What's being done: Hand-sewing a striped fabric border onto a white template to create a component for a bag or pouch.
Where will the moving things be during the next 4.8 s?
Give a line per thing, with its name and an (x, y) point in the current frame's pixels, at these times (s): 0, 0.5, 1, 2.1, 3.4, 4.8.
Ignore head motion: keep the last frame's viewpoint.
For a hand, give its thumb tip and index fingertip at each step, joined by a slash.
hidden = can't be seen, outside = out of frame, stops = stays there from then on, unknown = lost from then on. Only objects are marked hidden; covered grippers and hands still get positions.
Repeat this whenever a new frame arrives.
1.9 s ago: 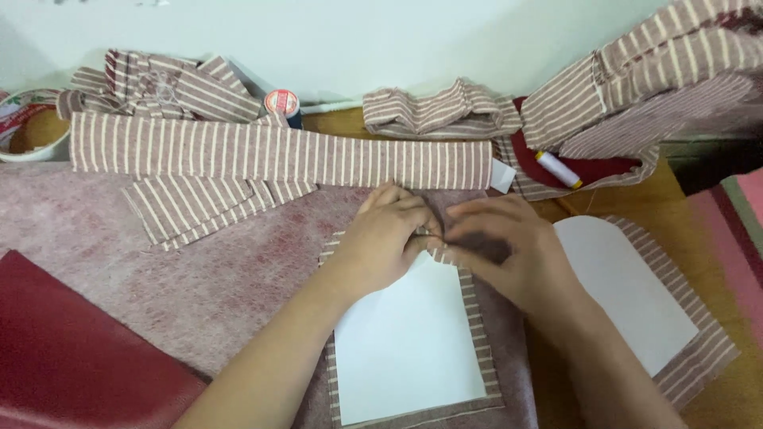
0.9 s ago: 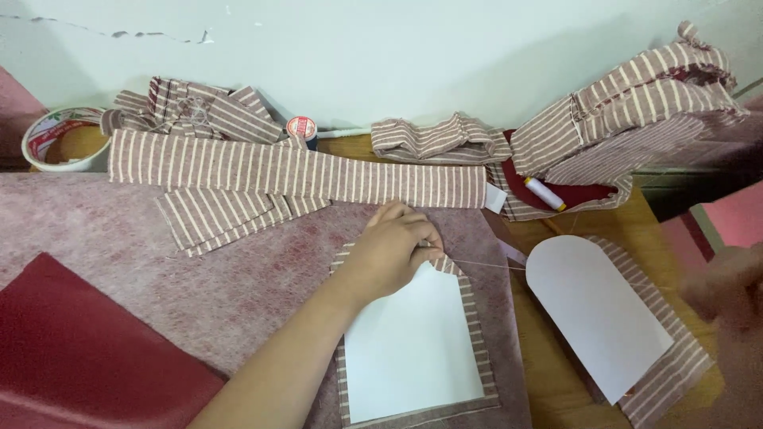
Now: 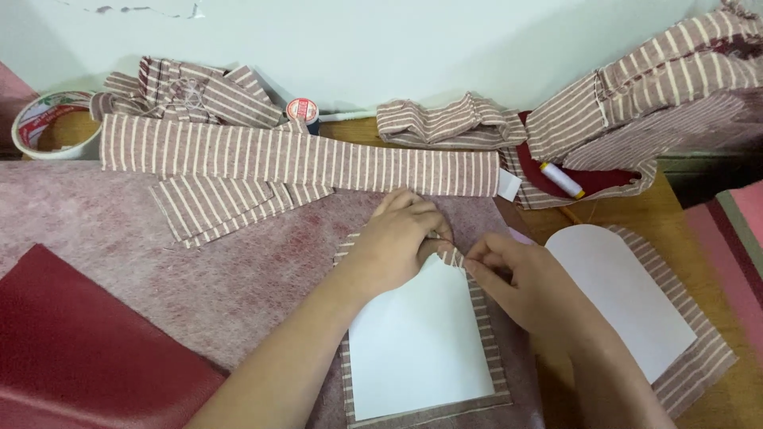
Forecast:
sewing needle with thread: (460, 253) (459, 254) (459, 253) (450, 245) (499, 192) (462, 245)
right hand: (473, 267)/(470, 270) (472, 267)/(470, 271) (472, 267)/(469, 271) (458, 257)/(459, 268) (509, 193)/(503, 190) (452, 320)/(486, 286)

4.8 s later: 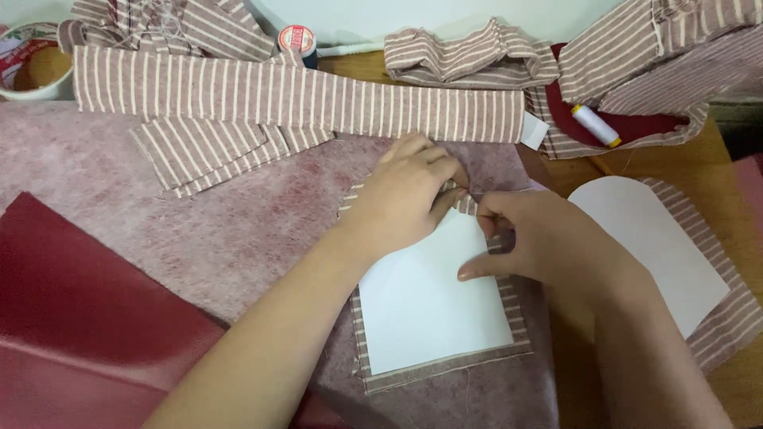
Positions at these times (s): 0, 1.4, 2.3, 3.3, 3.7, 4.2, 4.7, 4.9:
white arched template with striped fabric border: (433, 286) (424, 270) (429, 239) (407, 195) (410, 189) (415, 197) (441, 221) (439, 225)
left hand: (464, 195)/(452, 189) (322, 215)/(318, 208) (375, 222)/(364, 207) (378, 235)/(325, 163) (367, 220)/(319, 148) (379, 229)/(326, 144) (392, 252)/(343, 160) (400, 271)/(349, 168)
right hand: (461, 278)/(500, 243) (461, 208)/(492, 195) (482, 178)/(522, 174) (475, 196)/(517, 176) (487, 182)/(528, 178) (479, 209)/(520, 191) (509, 157)/(560, 171) (502, 162)/(554, 173)

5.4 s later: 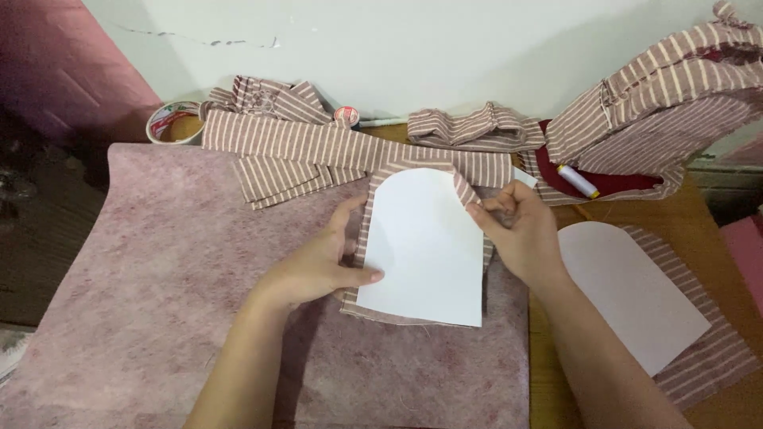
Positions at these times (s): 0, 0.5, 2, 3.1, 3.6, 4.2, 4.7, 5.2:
white arched template with striped fabric border: (423, 247) (403, 294) (391, 299) (395, 303) (395, 303) (394, 305) stops
left hand: (381, 283)/(368, 199) (347, 341)/(333, 252) (410, 273)/(416, 215) (407, 272)/(411, 239) (407, 271)/(407, 245) (428, 239)/(431, 232) (426, 240)/(428, 236) (425, 243)/(422, 238)
right hand: (471, 209)/(509, 216) (444, 238)/(483, 242) (426, 280)/(454, 246) (448, 242)/(473, 239) (436, 248)/(463, 234) (433, 249)/(460, 238) (446, 246)/(469, 236) (441, 248)/(468, 239)

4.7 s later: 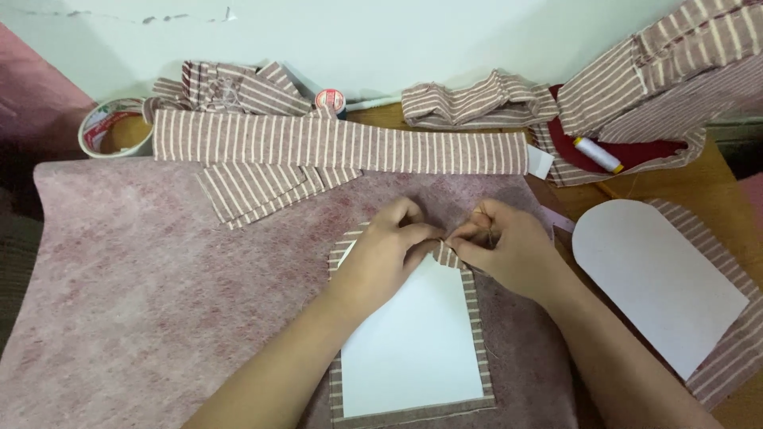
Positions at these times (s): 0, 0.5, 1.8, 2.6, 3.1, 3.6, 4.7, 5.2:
sewing needle with thread: (449, 237) (447, 243) (691, 137) (445, 245) stops
right hand: (459, 248)/(486, 236) (454, 252)/(486, 240) (659, 144)/(687, 163) (455, 258)/(481, 242) (488, 222)/(476, 203) (465, 240)/(464, 235) (457, 239)/(459, 246) (453, 246)/(454, 247)

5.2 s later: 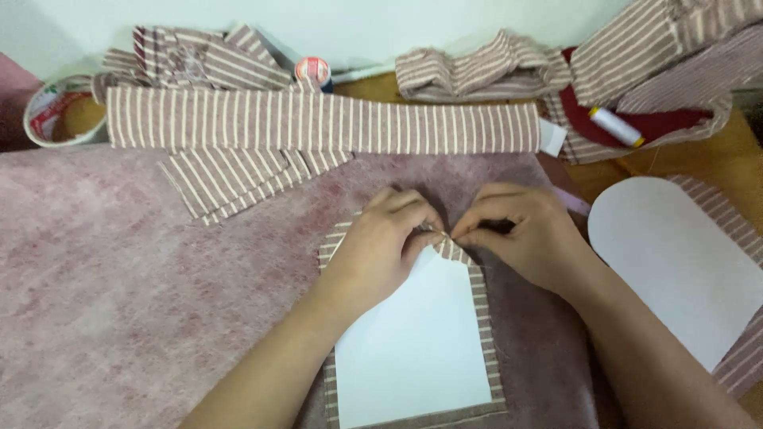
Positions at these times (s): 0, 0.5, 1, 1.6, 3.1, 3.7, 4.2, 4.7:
right hand: (456, 234)/(456, 236) (457, 244)/(453, 203) (445, 255)/(448, 245) (448, 239)/(449, 245) (466, 261)/(474, 268) (465, 264)/(470, 267) (451, 262)/(452, 239) (449, 256)/(465, 266)

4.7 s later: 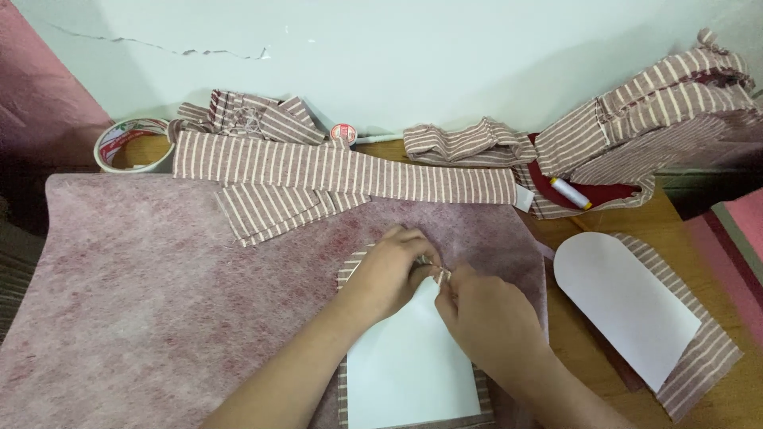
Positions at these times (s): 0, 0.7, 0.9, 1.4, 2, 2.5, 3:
sewing needle with thread: (441, 269) (437, 264) (440, 255) (458, 229) (633, 168) (471, 241) (453, 255)
right hand: (443, 289)/(456, 298) (472, 240)/(481, 233) (449, 259)/(453, 264) (465, 220)/(463, 223) (641, 164)/(628, 174) (479, 241)/(469, 226) (462, 246)/(455, 252)

